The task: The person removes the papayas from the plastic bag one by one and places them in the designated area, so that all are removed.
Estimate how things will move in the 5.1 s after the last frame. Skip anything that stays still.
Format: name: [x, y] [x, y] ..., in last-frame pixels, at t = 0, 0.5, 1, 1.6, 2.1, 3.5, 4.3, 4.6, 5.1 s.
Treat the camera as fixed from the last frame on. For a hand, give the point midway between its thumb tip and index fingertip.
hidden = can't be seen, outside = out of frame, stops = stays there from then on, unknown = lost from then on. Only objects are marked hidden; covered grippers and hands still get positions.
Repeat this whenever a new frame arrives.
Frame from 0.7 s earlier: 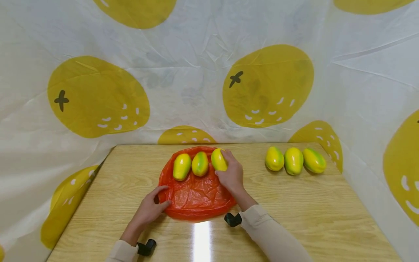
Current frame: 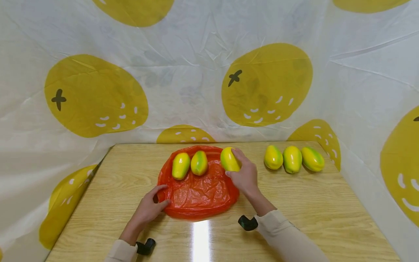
yellow papaya: [230, 161] [243, 163] [253, 166] [272, 170] [286, 174] [310, 178] [318, 179] [319, 180] [320, 182]
right hand: [233, 160] [247, 163] [258, 166] [277, 170] [292, 174] [318, 177] [327, 178] [328, 179] [329, 181]

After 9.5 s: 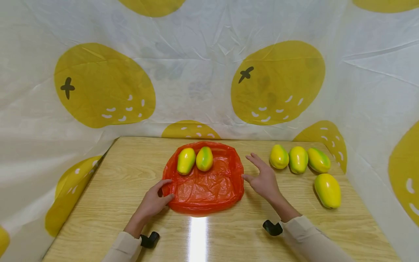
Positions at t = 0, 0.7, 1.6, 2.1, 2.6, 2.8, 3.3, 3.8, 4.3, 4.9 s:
yellow papaya with green stripe: [204, 159] [204, 159] [204, 159] [204, 159] [205, 159] [205, 159] [208, 159] [212, 161] [215, 163] [225, 166]
right hand: [249, 166] [226, 163] [210, 153] [208, 153] [209, 156] [209, 156] [211, 155] [216, 156] [218, 158] [229, 163]

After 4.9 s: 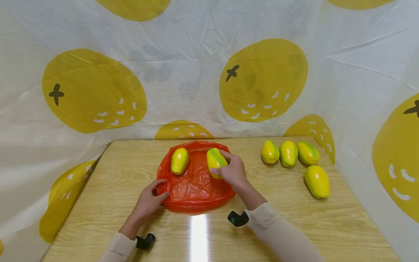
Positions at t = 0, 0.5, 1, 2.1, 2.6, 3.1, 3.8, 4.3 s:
yellow papaya with green stripe: [217, 163] [229, 164] [237, 165] [255, 169] [264, 170] [272, 173] [283, 176] [288, 177]
right hand: [220, 160] [233, 162] [242, 163] [259, 166] [268, 168] [276, 170] [287, 173] [294, 174]

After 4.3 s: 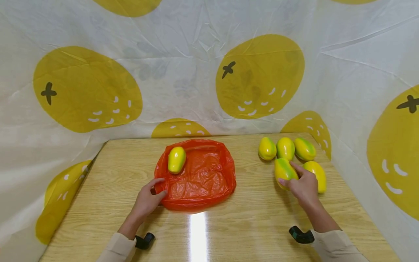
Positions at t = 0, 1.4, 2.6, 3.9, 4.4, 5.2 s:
yellow papaya with green stripe: [285, 173] [290, 176] [291, 177] [296, 177] stops
right hand: [291, 170] [295, 175] [294, 175] [268, 163] [245, 158] [218, 156]

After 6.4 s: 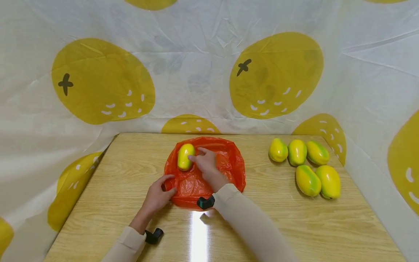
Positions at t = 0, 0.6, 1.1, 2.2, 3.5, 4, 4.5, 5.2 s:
yellow papaya: [186, 156] [186, 157] [188, 158] [205, 160] [234, 165] [246, 165] [261, 167] [274, 169]
right hand: [197, 152] [191, 152] [194, 153] [211, 155] [242, 162] [254, 160] [268, 163] [280, 165]

